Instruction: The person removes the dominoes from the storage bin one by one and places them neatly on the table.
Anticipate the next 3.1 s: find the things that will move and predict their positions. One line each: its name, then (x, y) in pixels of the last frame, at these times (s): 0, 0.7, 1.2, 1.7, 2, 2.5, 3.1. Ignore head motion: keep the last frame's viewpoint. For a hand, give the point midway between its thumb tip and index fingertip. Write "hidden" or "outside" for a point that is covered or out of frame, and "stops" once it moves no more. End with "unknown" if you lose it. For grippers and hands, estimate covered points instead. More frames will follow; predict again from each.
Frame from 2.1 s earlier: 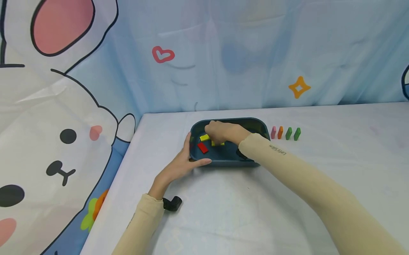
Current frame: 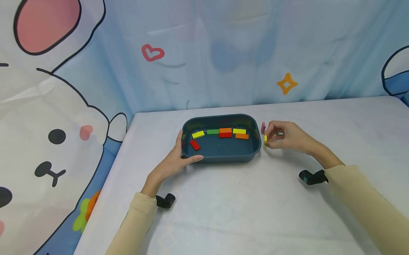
right hand: (276, 141) (275, 142) (275, 143) (275, 143) (275, 142) (282, 142) (257, 115)

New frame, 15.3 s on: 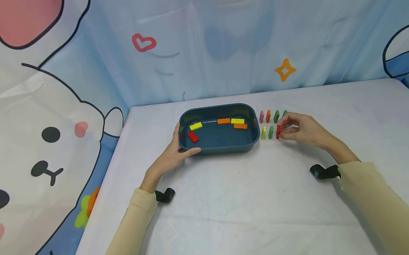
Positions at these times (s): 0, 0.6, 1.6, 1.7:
right hand: (289, 131) (289, 131) (292, 118) (282, 114)

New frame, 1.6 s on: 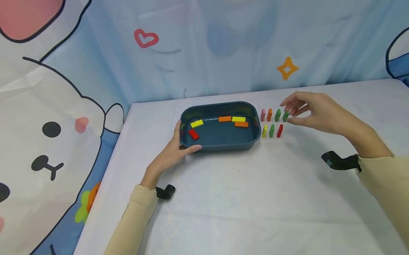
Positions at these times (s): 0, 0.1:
right hand: (294, 116) (284, 112)

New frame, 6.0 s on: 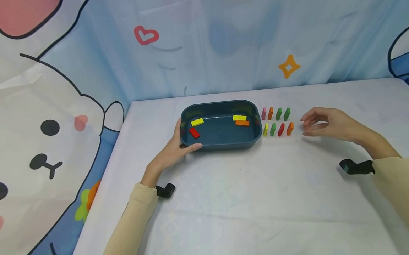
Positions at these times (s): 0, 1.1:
right hand: (311, 128) (239, 108)

